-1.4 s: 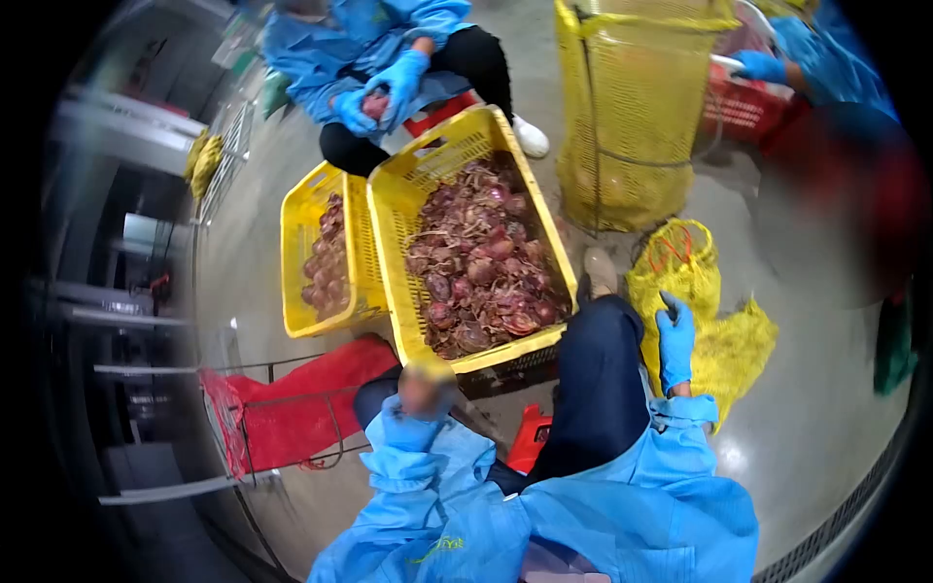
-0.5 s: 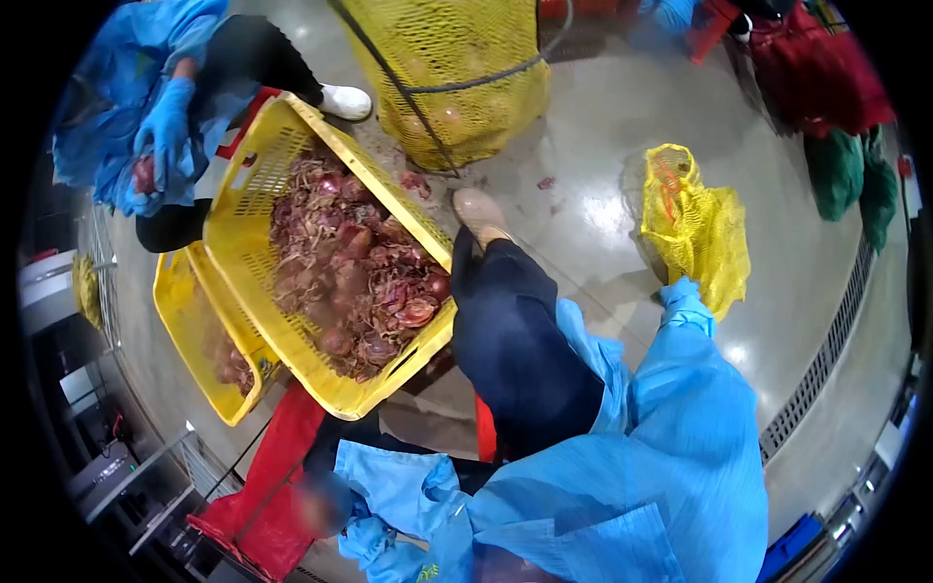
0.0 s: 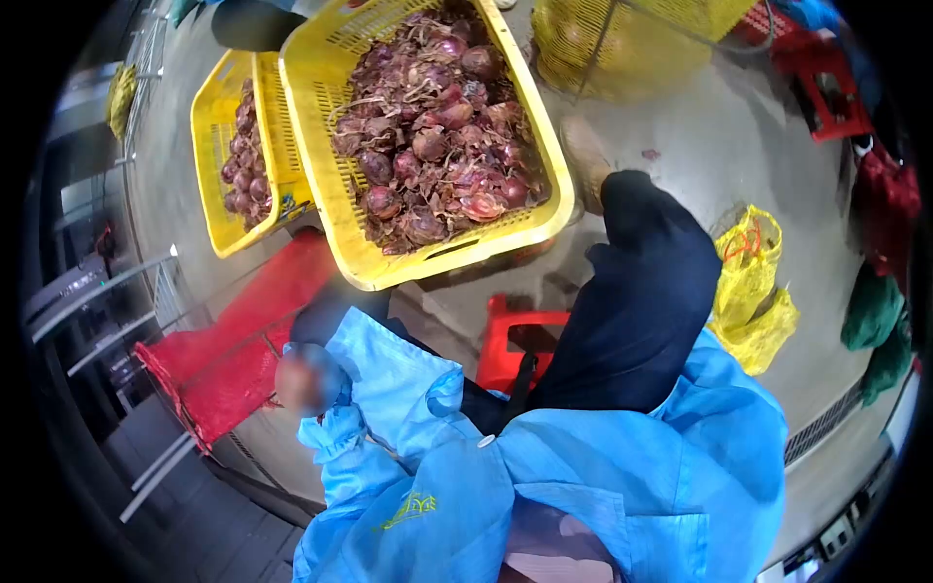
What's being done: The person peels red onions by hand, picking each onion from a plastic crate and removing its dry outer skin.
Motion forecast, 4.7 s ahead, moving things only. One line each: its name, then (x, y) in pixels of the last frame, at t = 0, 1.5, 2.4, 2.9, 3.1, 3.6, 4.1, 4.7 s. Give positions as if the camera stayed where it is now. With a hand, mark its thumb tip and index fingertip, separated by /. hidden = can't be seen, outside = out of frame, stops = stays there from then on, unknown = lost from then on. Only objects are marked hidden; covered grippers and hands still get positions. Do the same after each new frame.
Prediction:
curved knife with orange handle: hidden (848, 201) (873, 161) hidden hidden hidden hidden hidden
red onion with dry brown skin: (299, 383) (318, 372) (318, 378) (306, 352) (326, 320) (356, 295) (366, 282) (347, 287)
left hand: (277, 373)/(296, 360) (291, 386)/(318, 348) (292, 392)/(321, 350) (285, 372)/(288, 312) (326, 340)/(311, 277) (363, 301)/(347, 259) (373, 288)/(366, 244) (319, 284)/(351, 252)
right hand: (668, 266)/(671, 260) (838, 224)/(835, 213) (885, 163)/(878, 151) (372, 342)/(355, 272) (342, 341)/(321, 286) (356, 314)/(333, 271) (361, 267)/(364, 268) (352, 265)/(359, 278)

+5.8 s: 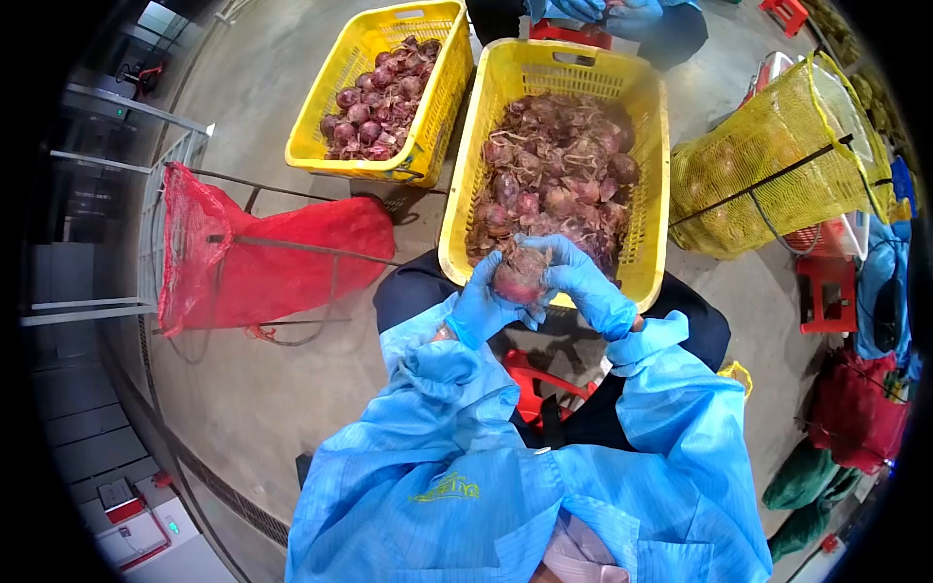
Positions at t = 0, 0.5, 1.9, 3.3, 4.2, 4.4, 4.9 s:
dark red onion: hidden hidden hidden (584, 234) (582, 234) (578, 237) (487, 221)
left hand: (489, 248)/(543, 265) (497, 255)/(546, 276) (448, 153)/(473, 142) (596, 274)/(589, 216) (583, 246)/(593, 230) (577, 251)/(587, 237) (481, 204)/(505, 202)
right hand: (544, 274)/(527, 243) (544, 274)/(544, 268) (502, 271)/(520, 244) (616, 301)/(624, 210) (610, 295)/(626, 221) (595, 285)/(621, 215) (570, 267)/(575, 217)

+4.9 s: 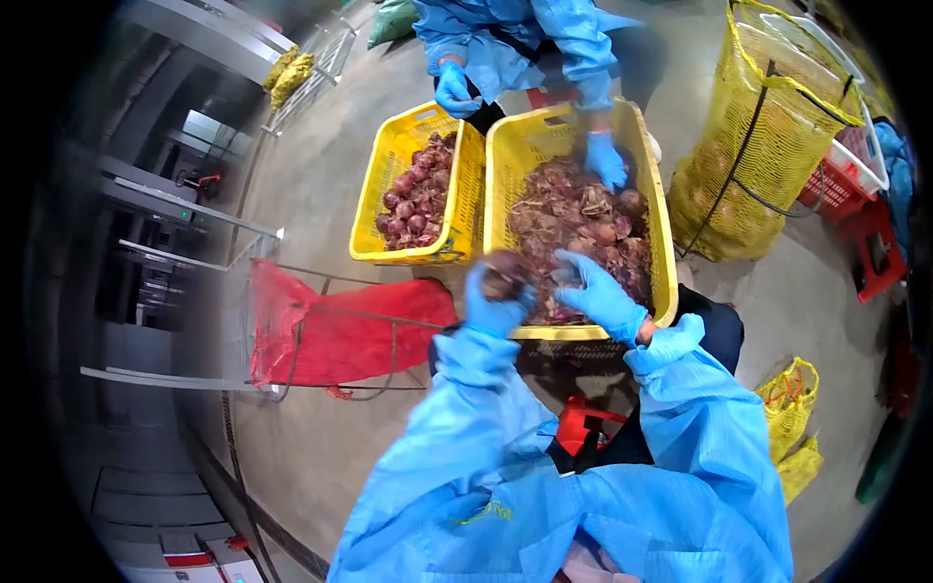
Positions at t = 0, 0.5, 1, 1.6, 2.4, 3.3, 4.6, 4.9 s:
dark red onion: (504, 277) (413, 181) hidden hidden hidden hidden hidden hidden
round purple-red onion: hidden hidden hidden (556, 259) (544, 242) (538, 260) (546, 237) (545, 243)
left hand: (482, 262)/(502, 256) (480, 248)/(494, 240) (487, 224)/(501, 216) (559, 261)/(558, 234) (538, 248)/(546, 223) (527, 259)/(540, 238) (538, 247)/(546, 212) (543, 250)/(547, 222)
right hand: (555, 294)/(557, 255) (588, 240)/(588, 231) (568, 266)/(568, 239) (558, 262)/(559, 239) (551, 263)/(552, 218) (749, 291)/(748, 269) (548, 247)/(552, 216) (546, 254)/(548, 223)

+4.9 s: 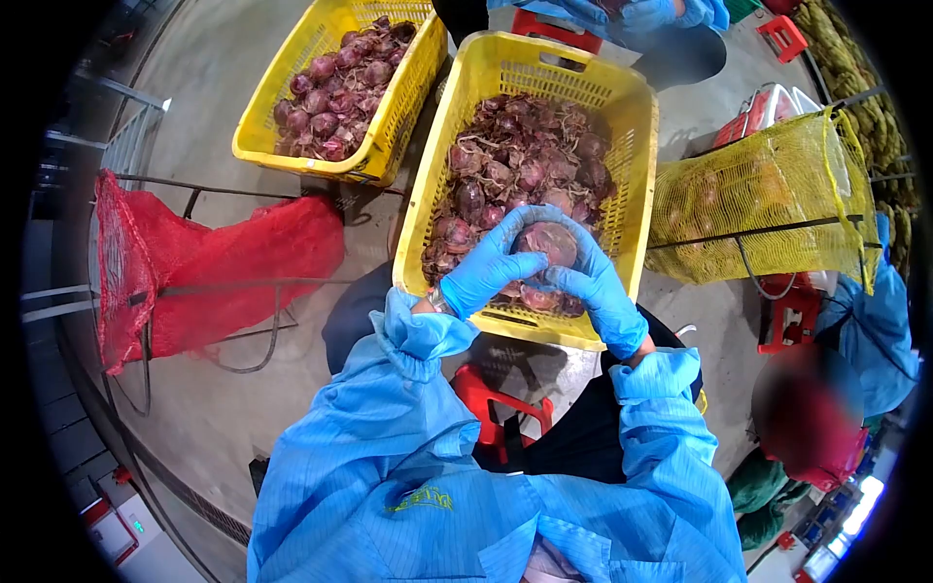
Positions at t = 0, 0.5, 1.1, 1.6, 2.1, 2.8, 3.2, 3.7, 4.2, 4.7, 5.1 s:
round purple-red onion: (547, 248) (545, 253) (555, 236) (569, 247) (558, 251) (544, 257) (547, 240) (527, 249) (551, 235) (550, 251) (573, 306)
left hand: (545, 261)/(554, 216) (536, 263)/(550, 221) (540, 231)/(560, 230) (541, 245)/(541, 247) (572, 281)/(559, 218) (509, 213)/(519, 214) (544, 233)/(548, 206) (510, 215)/(518, 213) (550, 236)/(553, 206) (542, 232)/(536, 228) (495, 229)/(484, 230)
right hand: (551, 272)/(553, 216) (545, 277)/(550, 217) (564, 251)/(571, 200) (566, 251)/(564, 227) (584, 230)/(556, 223) (579, 241)/(555, 228) (547, 269)/(569, 202) (522, 271)/(553, 209) (527, 278)/(539, 230) (519, 281)/(555, 216) (576, 339)/(574, 249)

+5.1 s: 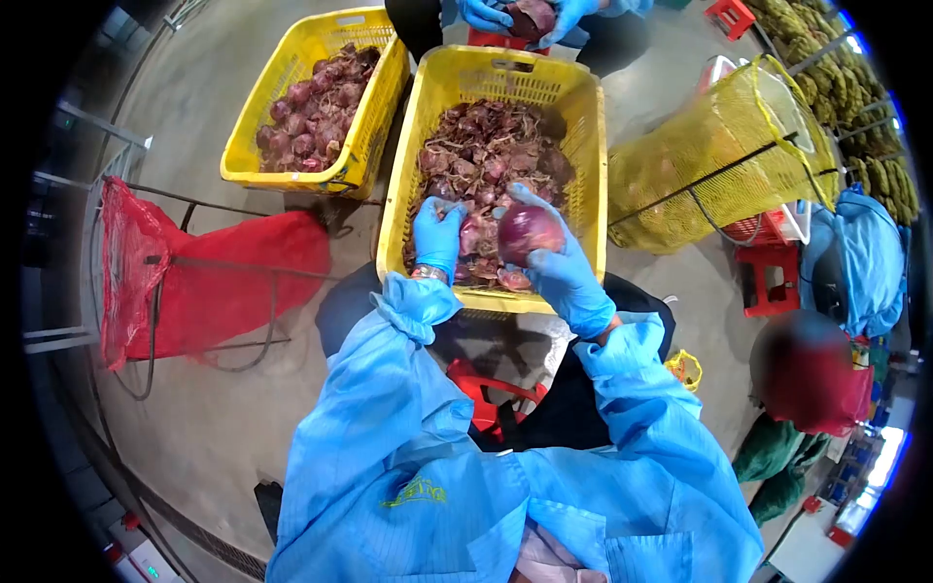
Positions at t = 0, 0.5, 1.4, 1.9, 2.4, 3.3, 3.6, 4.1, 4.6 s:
round purple-red onion: (529, 235) (754, 276) hidden hidden hidden hidden hidden hidden hidden
large pinkish-red onion: hidden hidden (517, 192) (507, 181) (486, 194) (497, 208) (504, 198) (491, 193) (506, 201)
left hand: (463, 206)/(454, 209) (458, 253)/(447, 225) (421, 155)/(429, 145) (455, 174)/(456, 165) (457, 174)/(492, 169) (463, 178)/(474, 185) (488, 174)/(493, 167) (466, 168)/(467, 174) (506, 187)/(513, 168)
right hand: (534, 256)/(524, 193) (783, 291)/(760, 236) (522, 196)/(521, 175) (501, 189)/(502, 168) (490, 222)/(505, 154) (480, 231)/(508, 168) (487, 229)/(517, 149) (488, 220)/(502, 157) (497, 228)/(522, 154)

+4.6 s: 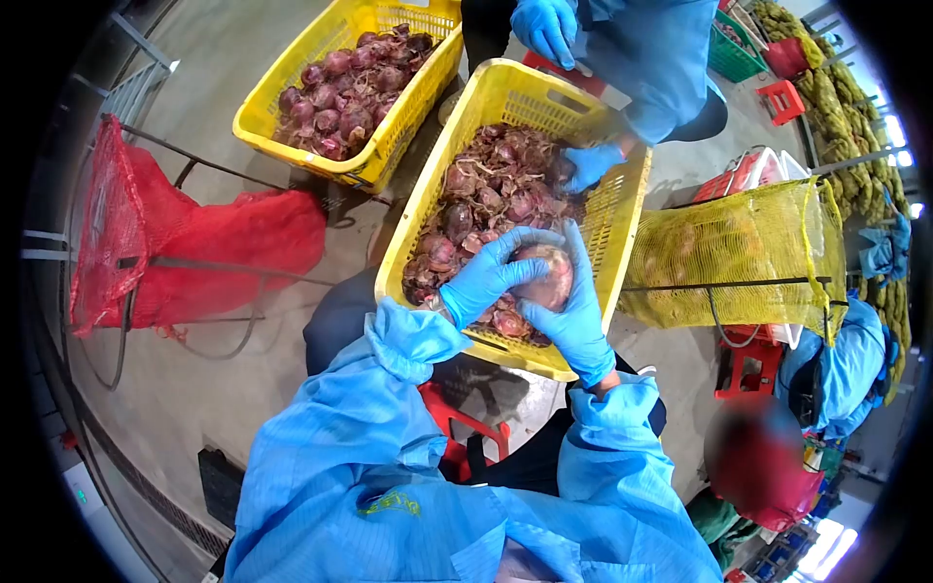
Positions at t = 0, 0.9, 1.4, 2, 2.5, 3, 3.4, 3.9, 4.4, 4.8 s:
large pinkish-red onion: (541, 277) (532, 276) (529, 278) (551, 268) (571, 263) (560, 268) (551, 271) (752, 295) hidden hidden
left hand: (547, 265)/(557, 241) (542, 261)/(549, 242) (510, 241)/(509, 246) (527, 246)/(536, 235) (523, 234)/(523, 231) (509, 238)/(504, 241) (536, 246)/(530, 239) (520, 282)/(514, 272) (498, 227)/(499, 224) (445, 174)/(460, 173)
right hand: (523, 303)/(571, 228) (515, 307)/(566, 228) (526, 303)/(550, 230) (569, 272)/(566, 241) (607, 257)/(562, 249) (594, 266)/(561, 242) (552, 278)/(564, 238) (779, 324)/(754, 272) (854, 309)/(867, 298) (534, 247)/(537, 229)

